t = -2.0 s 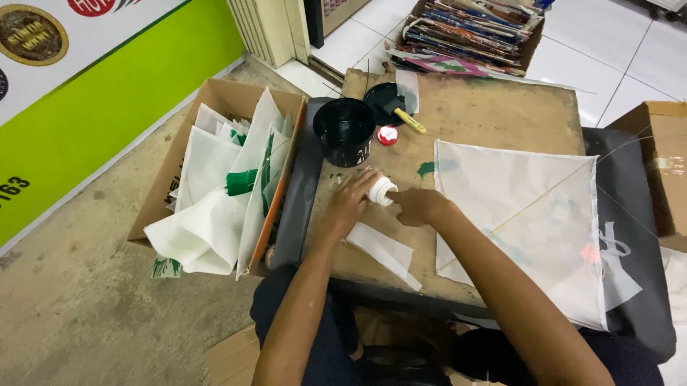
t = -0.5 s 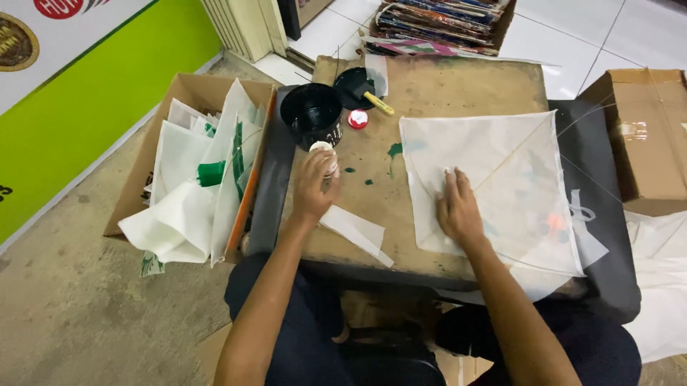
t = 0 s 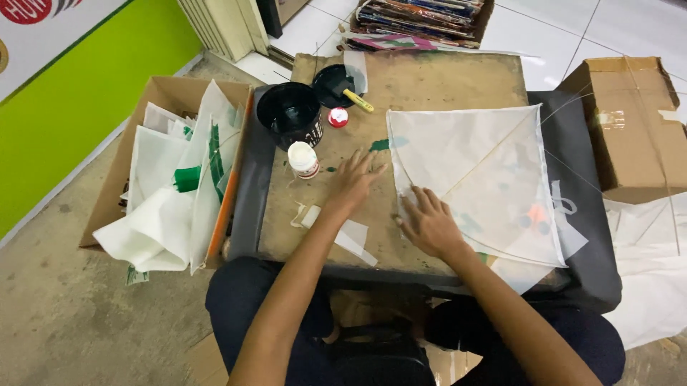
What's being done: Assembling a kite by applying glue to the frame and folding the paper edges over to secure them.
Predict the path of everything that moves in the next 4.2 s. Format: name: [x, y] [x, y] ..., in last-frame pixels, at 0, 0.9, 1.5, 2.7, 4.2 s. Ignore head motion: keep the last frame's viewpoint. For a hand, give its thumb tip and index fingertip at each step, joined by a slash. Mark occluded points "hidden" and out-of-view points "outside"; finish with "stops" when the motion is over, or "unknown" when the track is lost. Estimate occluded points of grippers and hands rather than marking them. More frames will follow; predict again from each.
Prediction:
white paper kite with bamboo frame: [472, 182] [470, 182] [465, 162] stops
left hand: [365, 179]/[385, 169] [389, 175]/[397, 170] [371, 174]/[387, 168] [389, 193]/[409, 187] [306, 173]/[286, 151]
right hand: [395, 222]/[398, 198] [384, 246]/[395, 219] [407, 222]/[411, 195] [399, 253]/[407, 214] [320, 169]/[300, 154]

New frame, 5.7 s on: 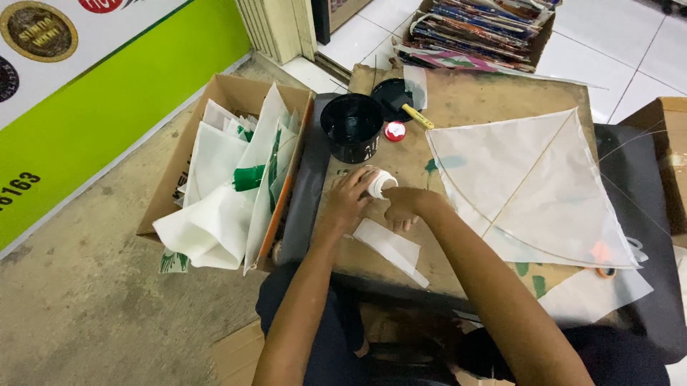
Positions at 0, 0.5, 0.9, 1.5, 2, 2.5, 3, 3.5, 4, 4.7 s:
small white glue jar: [379, 184] [376, 184] [363, 175] stops
white paper kite with bamboo frame: [523, 191] [523, 191] [523, 191] [523, 191] [523, 191] [523, 191] [521, 191] [508, 173] [505, 172] [495, 176]
left hand: [372, 198]/[379, 170] [372, 198]/[377, 170] [371, 193]/[351, 158] [441, 225]/[448, 217] [449, 225]/[462, 217] [450, 223]/[468, 215] [465, 223]/[469, 224] [473, 229]/[480, 228] [484, 236]/[492, 235] [503, 258]/[522, 240]
right hand: [383, 221]/[382, 196] [375, 215]/[376, 194] [408, 192]/[398, 178] [473, 259]/[466, 229] [465, 282]/[466, 249] [478, 281]/[477, 244] [481, 267]/[493, 228] [503, 267]/[512, 228] [524, 270]/[526, 241] [532, 273]/[540, 246]

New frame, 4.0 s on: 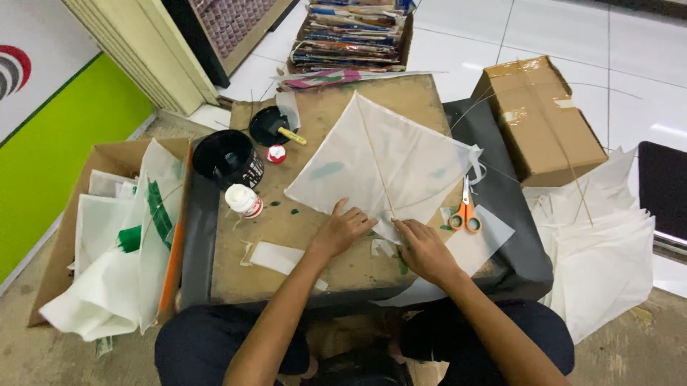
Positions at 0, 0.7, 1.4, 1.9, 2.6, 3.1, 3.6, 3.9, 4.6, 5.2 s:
white paper kite with bamboo frame: [380, 163] [373, 169] stops
left hand: [366, 225]/[371, 223] [385, 241]/[395, 221] [385, 232]/[397, 221] [378, 236]/[388, 220] [362, 231]/[365, 226] [365, 239]/[370, 232] [367, 239]/[370, 232] [365, 234]/[370, 230] [360, 241]/[362, 236] [362, 242]/[361, 234]
right hand: [402, 246]/[393, 220] [411, 247]/[408, 221] [408, 245]/[408, 220] [409, 243]/[409, 217] [399, 246]/[397, 217] [396, 244]/[390, 217] [398, 241]/[390, 218] [396, 239]/[391, 215] [388, 246]/[382, 223] [392, 243]/[383, 221]

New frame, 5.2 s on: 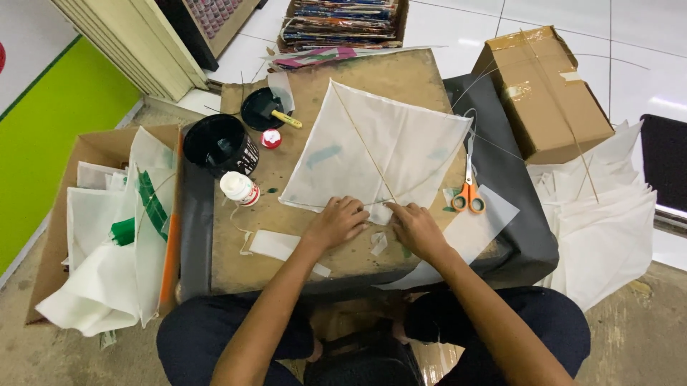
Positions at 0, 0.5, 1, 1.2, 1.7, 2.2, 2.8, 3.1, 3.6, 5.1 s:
left hand: [366, 227]/[365, 219] [371, 212]/[370, 204] [368, 211]/[370, 202] [358, 207]/[363, 199] [363, 208]/[366, 205] [364, 208]/[367, 204] [360, 207]/[361, 202] [357, 202]/[360, 201] [356, 205]/[359, 201] [354, 200]/[367, 187]
right hand: [397, 227]/[387, 205] [403, 213]/[397, 188] [396, 212]/[388, 190] [397, 214]/[390, 191] [395, 212]/[390, 188] [394, 208]/[387, 187] [386, 208]/[379, 187] stops

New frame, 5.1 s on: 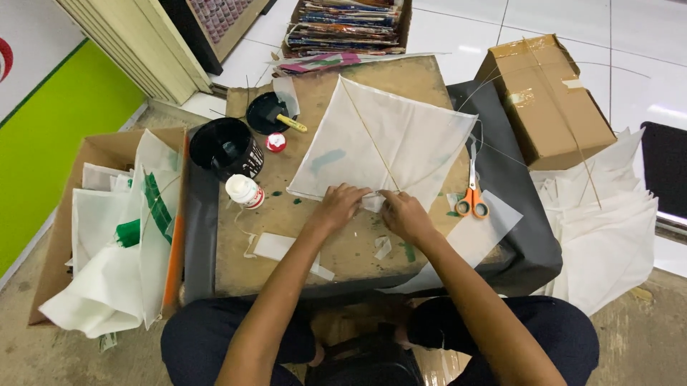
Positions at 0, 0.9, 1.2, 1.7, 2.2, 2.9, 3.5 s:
left hand: [358, 204]/[371, 190] [342, 198]/[350, 183] [337, 206]/[346, 192] [337, 209]/[351, 192] [330, 216]/[336, 206] [326, 209]/[333, 194] [316, 205]/[326, 188]
right hand: [386, 212]/[380, 192] [394, 209]/[384, 190] [395, 202]/[387, 185] [363, 212]/[360, 188] [362, 216]/[362, 188] [367, 210]/[363, 185] [372, 203]/[364, 184]

